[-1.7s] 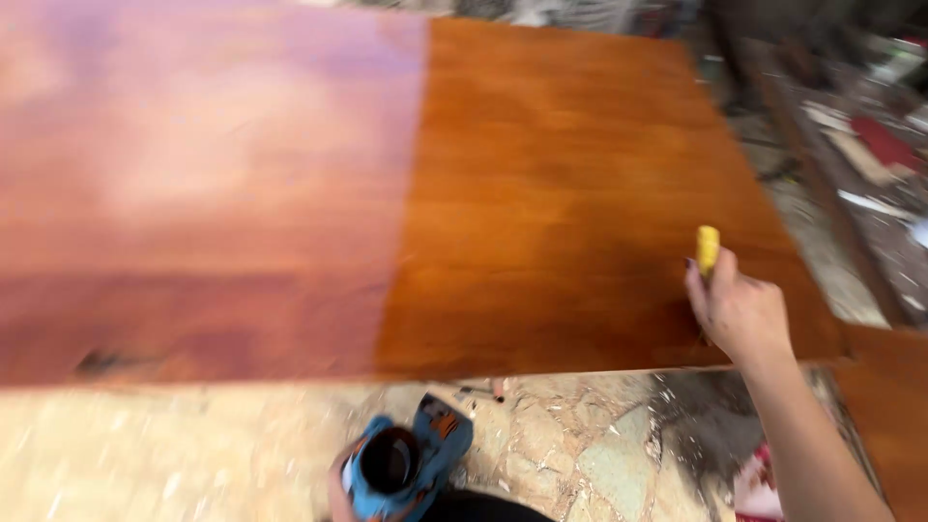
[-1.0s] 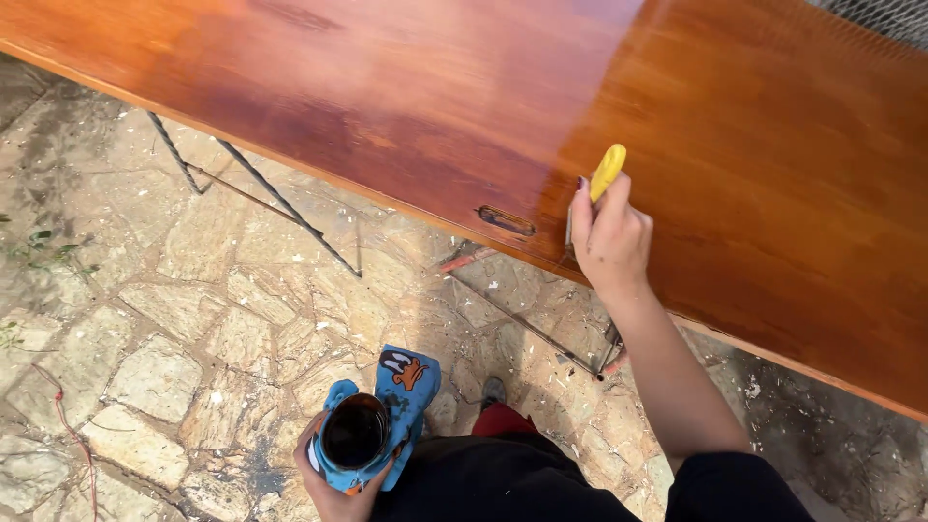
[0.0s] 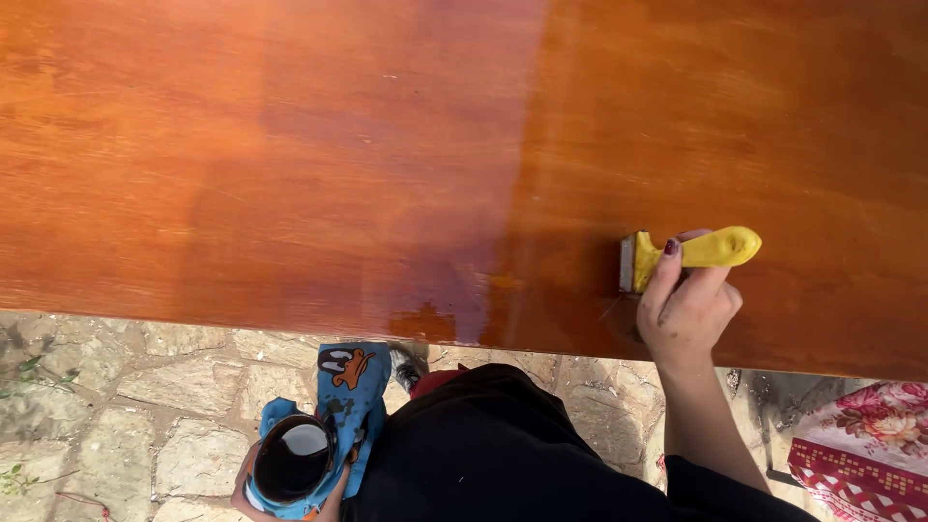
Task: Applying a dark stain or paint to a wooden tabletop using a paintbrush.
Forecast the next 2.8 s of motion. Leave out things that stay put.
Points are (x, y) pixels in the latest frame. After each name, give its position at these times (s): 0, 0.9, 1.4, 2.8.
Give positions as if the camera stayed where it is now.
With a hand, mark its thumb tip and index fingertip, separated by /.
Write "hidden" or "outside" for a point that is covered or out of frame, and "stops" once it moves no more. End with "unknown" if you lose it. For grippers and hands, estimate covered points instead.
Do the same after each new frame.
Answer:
yellow-handled paintbrush: (684, 255) (307, 245) (560, 445) (200, 501)
stain jar wrapped in blue cartoon cloth: (302, 454) (250, 382) (274, 386) (120, 427)
left hand: (350, 452)/(260, 440) (257, 411)/(220, 349) (263, 421)/(260, 347) (165, 455)/(106, 408)
right hand: (677, 242)/(686, 233) (335, 241)/(342, 229) (621, 488)/(628, 491) (197, 503)/(222, 493)

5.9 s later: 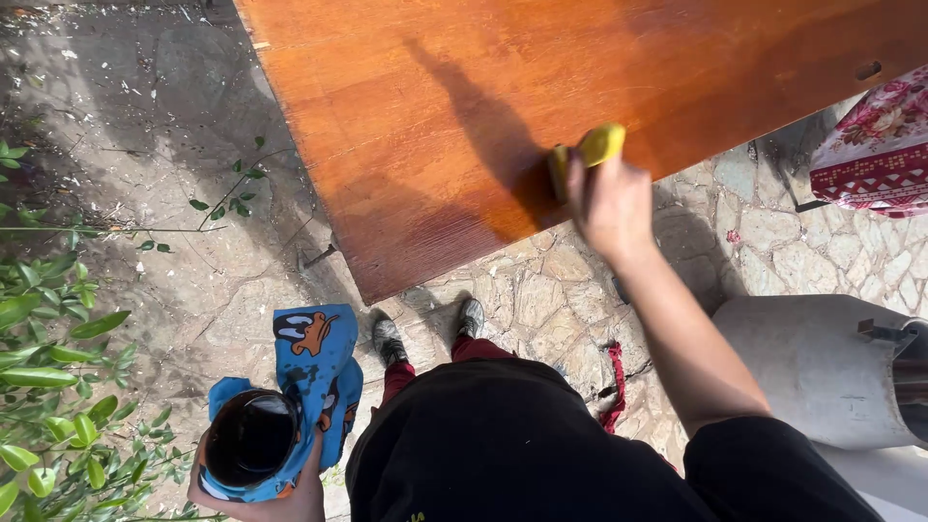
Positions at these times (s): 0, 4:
yellow-handled paintbrush: (583, 157) outside
stain jar wrapped in blue cartoon cloth: (264, 432) (565, 290)
left hand: (316, 428)/(203, 441) (596, 308)/(538, 277)
right hand: (571, 144)/(584, 139) outside

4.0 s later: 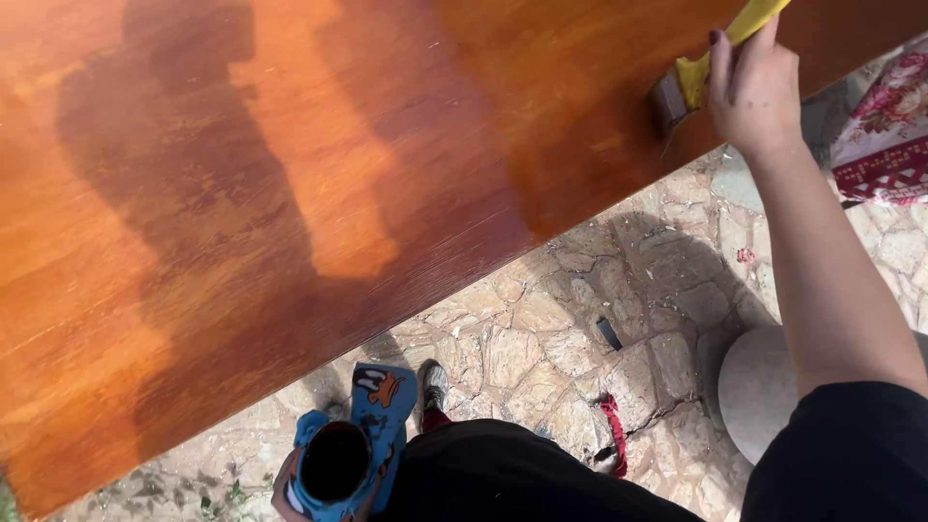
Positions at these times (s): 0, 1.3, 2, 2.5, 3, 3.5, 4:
yellow-handled paintbrush: (713, 61) outside outside outside outside (134, 390) (85, 422)
stain jar wrapped in blue cartoon cloth: (341, 458) outside outside outside outside outside outside
left hand: (387, 470)/(299, 452) outside outside outside outside outside outside
right hand: (714, 39)/(733, 26) outside outside outside outside (153, 370)/(168, 373) (88, 405)/(85, 405)

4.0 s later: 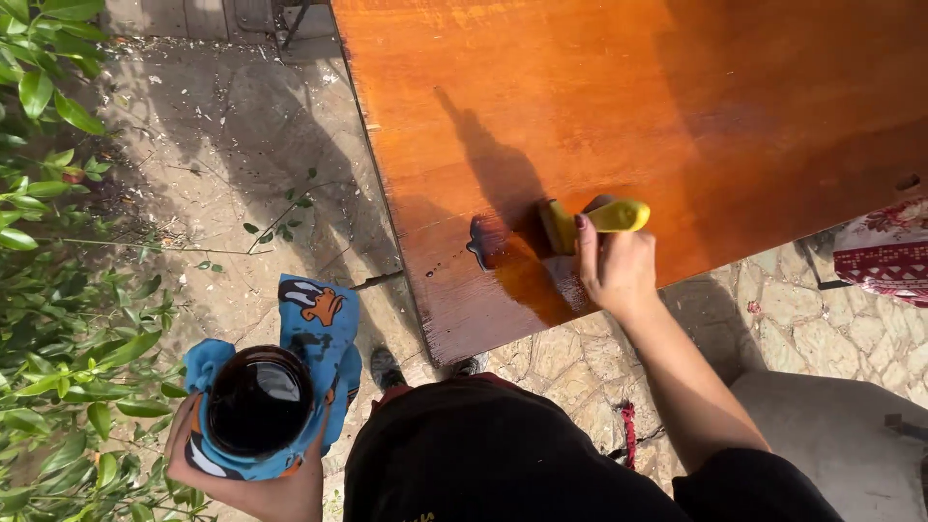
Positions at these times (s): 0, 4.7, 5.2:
yellow-handled paintbrush: (587, 222) (725, 99) (729, 79)
left hand: (319, 392)/(197, 402) (623, 21)/outside unknown
right hand: (598, 209)/(604, 208) (748, 75)/(745, 70) (724, 95)/(744, 86)

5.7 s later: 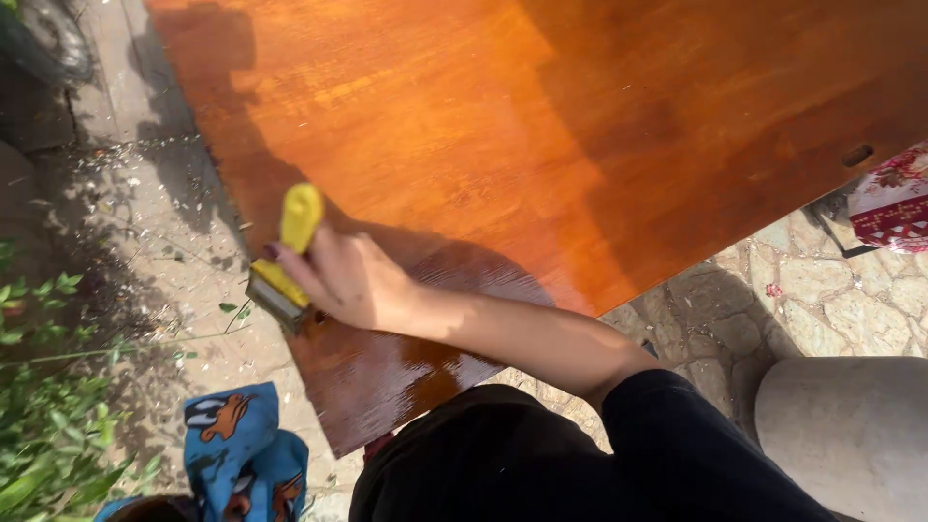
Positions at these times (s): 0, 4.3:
yellow-handled paintbrush: (290, 254) (650, 229)
stain jar wrapped in blue cartoon cloth: (218, 486) outside
left hand: (285, 452)/(266, 454) outside
right hand: (285, 258)/(300, 251) (722, 200)/(713, 186)

